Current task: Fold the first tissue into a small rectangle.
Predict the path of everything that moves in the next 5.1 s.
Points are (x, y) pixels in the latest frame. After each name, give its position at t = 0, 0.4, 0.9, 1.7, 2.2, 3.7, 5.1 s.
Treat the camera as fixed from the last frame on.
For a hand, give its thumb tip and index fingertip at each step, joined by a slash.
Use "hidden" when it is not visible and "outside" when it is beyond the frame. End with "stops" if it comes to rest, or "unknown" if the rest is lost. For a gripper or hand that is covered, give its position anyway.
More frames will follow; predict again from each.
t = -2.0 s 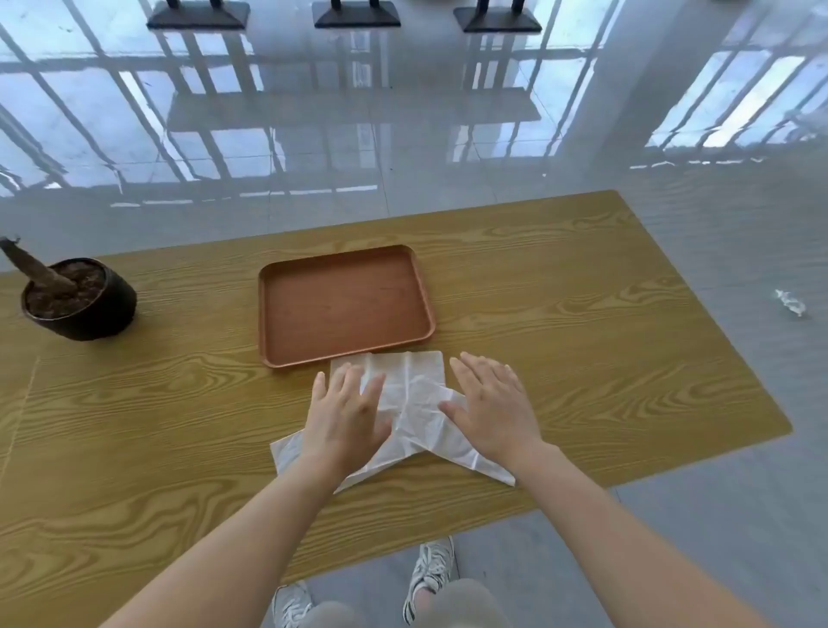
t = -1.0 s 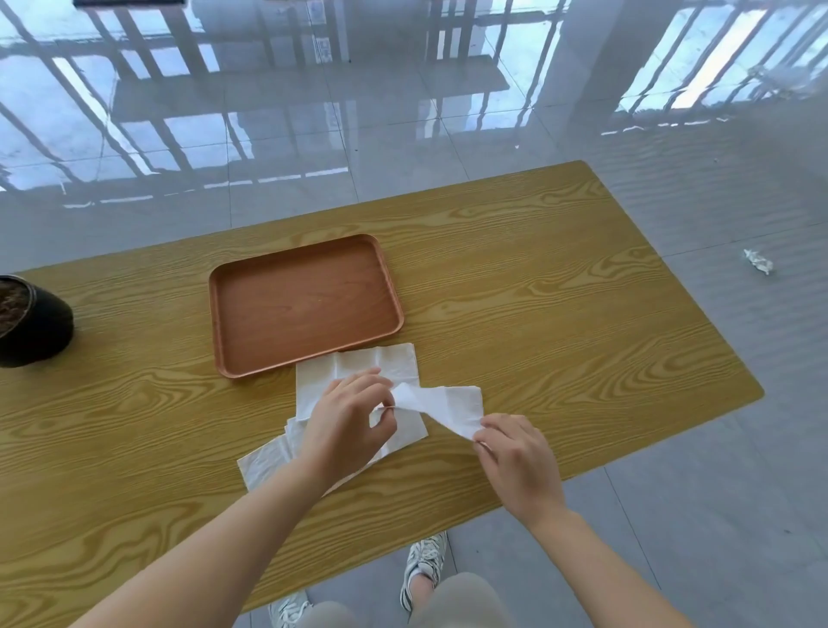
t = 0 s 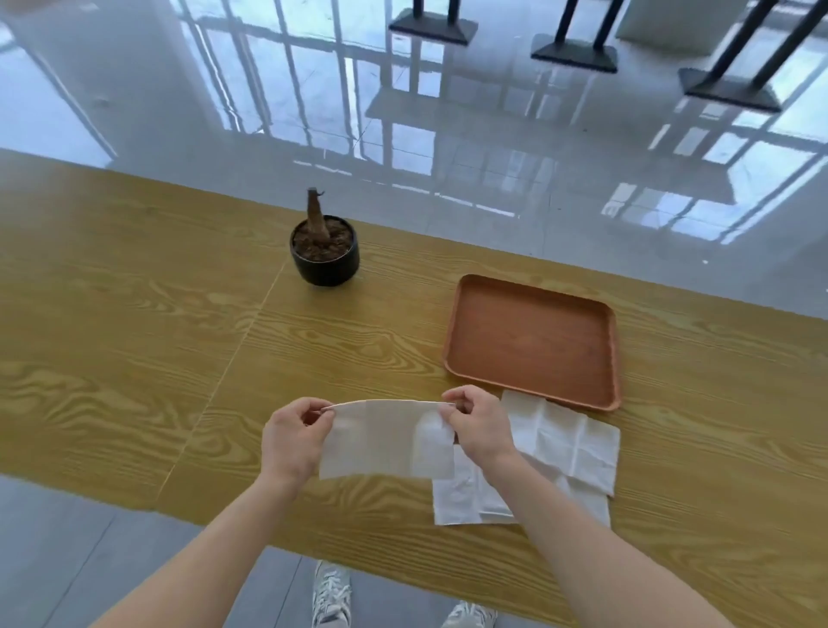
white paper tissue: (387, 439) (370, 429) (368, 430) (348, 437) (364, 423) (365, 420) (378, 444)
left hand: (332, 412)/(336, 411) (317, 411)/(308, 388) (318, 432)/(310, 403) (316, 431)/(307, 402) (324, 431)/(304, 406) (342, 405)/(340, 393) (371, 470)/(371, 430)
right hand: (444, 406)/(444, 400) (424, 393)/(433, 385) (422, 410)/(423, 417) (383, 409)/(389, 407) (397, 446)/(407, 458) (390, 386)/(395, 388) (389, 430)/(391, 428)

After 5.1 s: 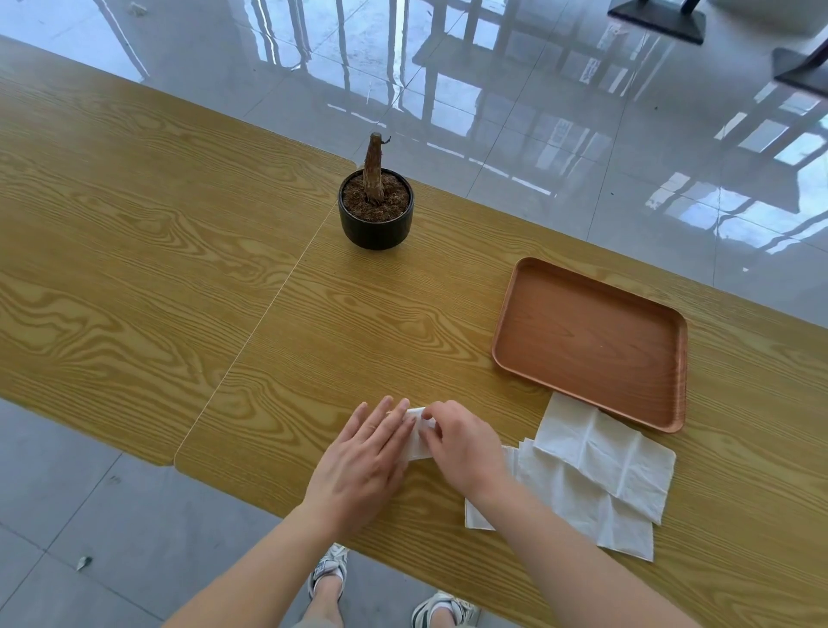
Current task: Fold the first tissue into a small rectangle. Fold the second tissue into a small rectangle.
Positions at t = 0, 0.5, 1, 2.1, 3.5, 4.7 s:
white paper tissue: (414, 434) (410, 438) (405, 418) (414, 364) stops
white paper tissue: (486, 508) (486, 508) (486, 508) (486, 508) (525, 500) (476, 502)
left hand: (403, 459)/(407, 415) (383, 446)/(387, 432) (390, 450)/(385, 426) (411, 415)/(411, 389) (485, 522)/(480, 468) (422, 479)/(404, 424)
right hand: (426, 420)/(427, 417) (428, 432)/(448, 439) (431, 392)/(436, 396) (431, 333)/(436, 334) (585, 545)/(596, 516) (518, 505)/(526, 502)

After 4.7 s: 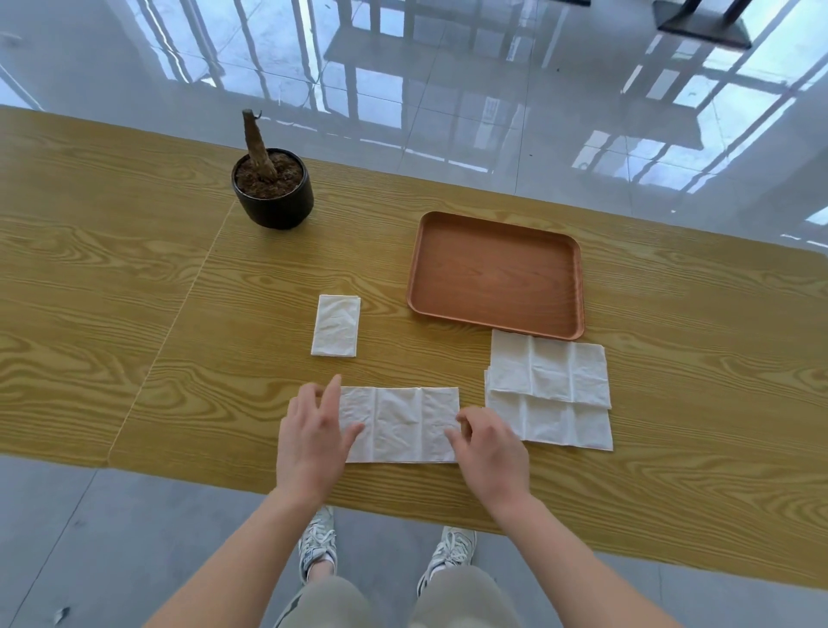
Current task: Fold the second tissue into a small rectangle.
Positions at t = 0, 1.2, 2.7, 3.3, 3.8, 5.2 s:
white paper tissue: (397, 425) (401, 403) (380, 408) (393, 397) (394, 397) (395, 410)
left hand: (358, 425)/(334, 380) (329, 434)/(341, 428) (352, 439)/(348, 420) (366, 448)/(361, 435) (364, 377)/(352, 364) (353, 430)/(362, 426)
right hand: (447, 426)/(455, 424) (461, 436)/(453, 432) (412, 384)/(411, 370) (432, 408)/(435, 410) (413, 352)/(416, 353) (431, 412)/(425, 414)

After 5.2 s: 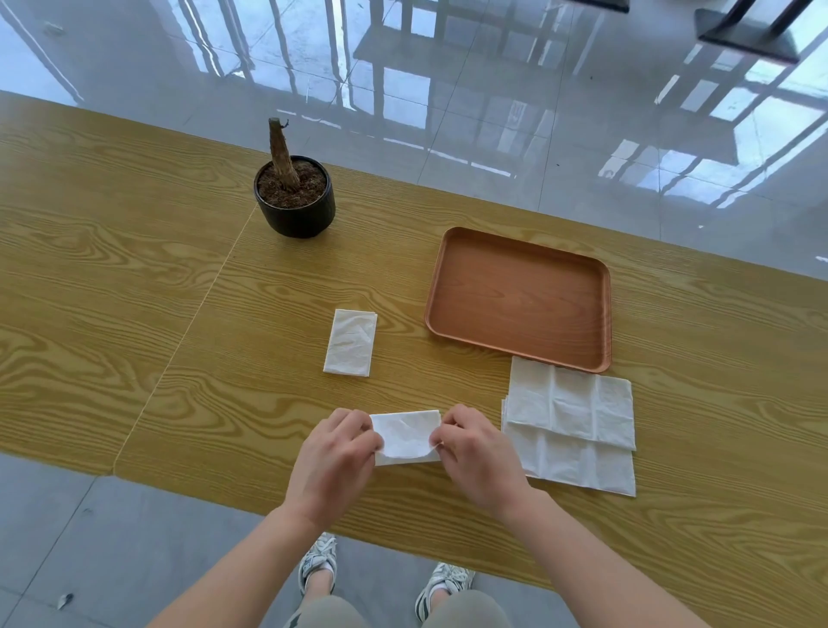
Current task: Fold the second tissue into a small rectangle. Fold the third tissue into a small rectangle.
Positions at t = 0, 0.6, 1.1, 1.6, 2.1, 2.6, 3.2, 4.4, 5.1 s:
white paper tissue: (406, 436) (410, 437) (411, 437) (408, 439) (411, 433) (402, 396) (359, 338) (351, 342) (349, 342)
left hand: (361, 455)/(371, 453) (408, 479)/(396, 423) (393, 446)/(392, 426) (398, 435)/(385, 412) (389, 426)/(393, 430) (384, 415)/(383, 417) (344, 356)/(342, 356) (333, 355)/(324, 348) (413, 405)/(415, 394)
right hand: (443, 442)/(436, 443) (417, 466)/(418, 420) (427, 438)/(427, 415) (424, 424)/(427, 416) (429, 404)/(428, 388) (406, 431)/(406, 441) (374, 364)/(377, 375) (363, 362)/(371, 370) (515, 425)/(515, 425)

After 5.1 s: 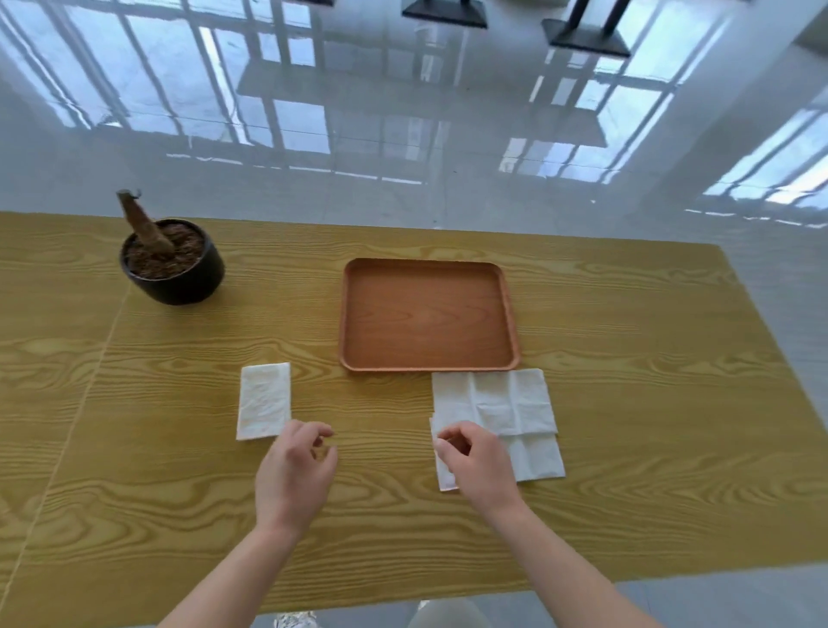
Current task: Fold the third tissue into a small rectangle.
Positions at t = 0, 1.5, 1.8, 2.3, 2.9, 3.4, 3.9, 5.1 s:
white paper tissue: (493, 403) (494, 399) (477, 404) (373, 478) (355, 487) (345, 488) (334, 490) (345, 474)
left hand: (341, 451)/(341, 439) (467, 408)/(465, 412) (430, 404)/(433, 405) (303, 448)/(304, 445) (301, 503)/(292, 480) (305, 510)/(292, 477) (304, 509)/(288, 476) (312, 497)/(306, 484)
right hand: (443, 443)/(443, 444) (532, 415)/(531, 412) (520, 402)/(517, 398) (413, 444)/(429, 449) (398, 452)/(411, 457) (377, 464)/(385, 470) (367, 464)/(361, 445) (382, 452)/(380, 449)

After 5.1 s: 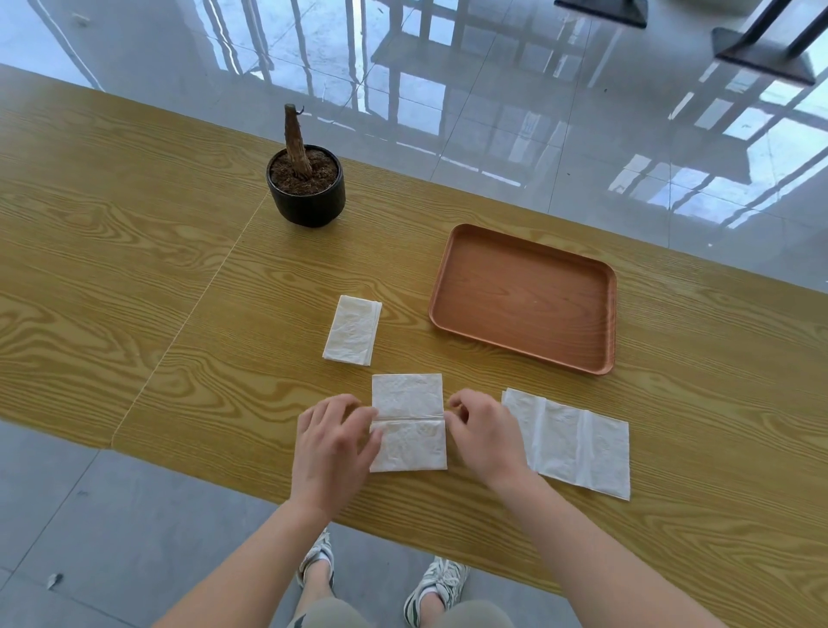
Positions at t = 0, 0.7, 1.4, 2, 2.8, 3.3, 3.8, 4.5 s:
white paper tissue: (408, 421) (408, 422) (410, 422) (409, 439) (410, 443) stops
left hand: (375, 428)/(372, 416) (383, 411)/(367, 376) (377, 395)/(379, 391) (374, 447)/(377, 439) (390, 450)/(393, 439) (383, 457)/(393, 434) (372, 471)/(364, 462) (374, 468)/(366, 461)
right hand: (450, 411)/(447, 407) (436, 377)/(440, 379) (443, 390)/(440, 382) (443, 432)/(440, 428) (429, 431)/(428, 431) (432, 428)/(433, 426) (434, 428)/(436, 414) (449, 423)/(443, 427)

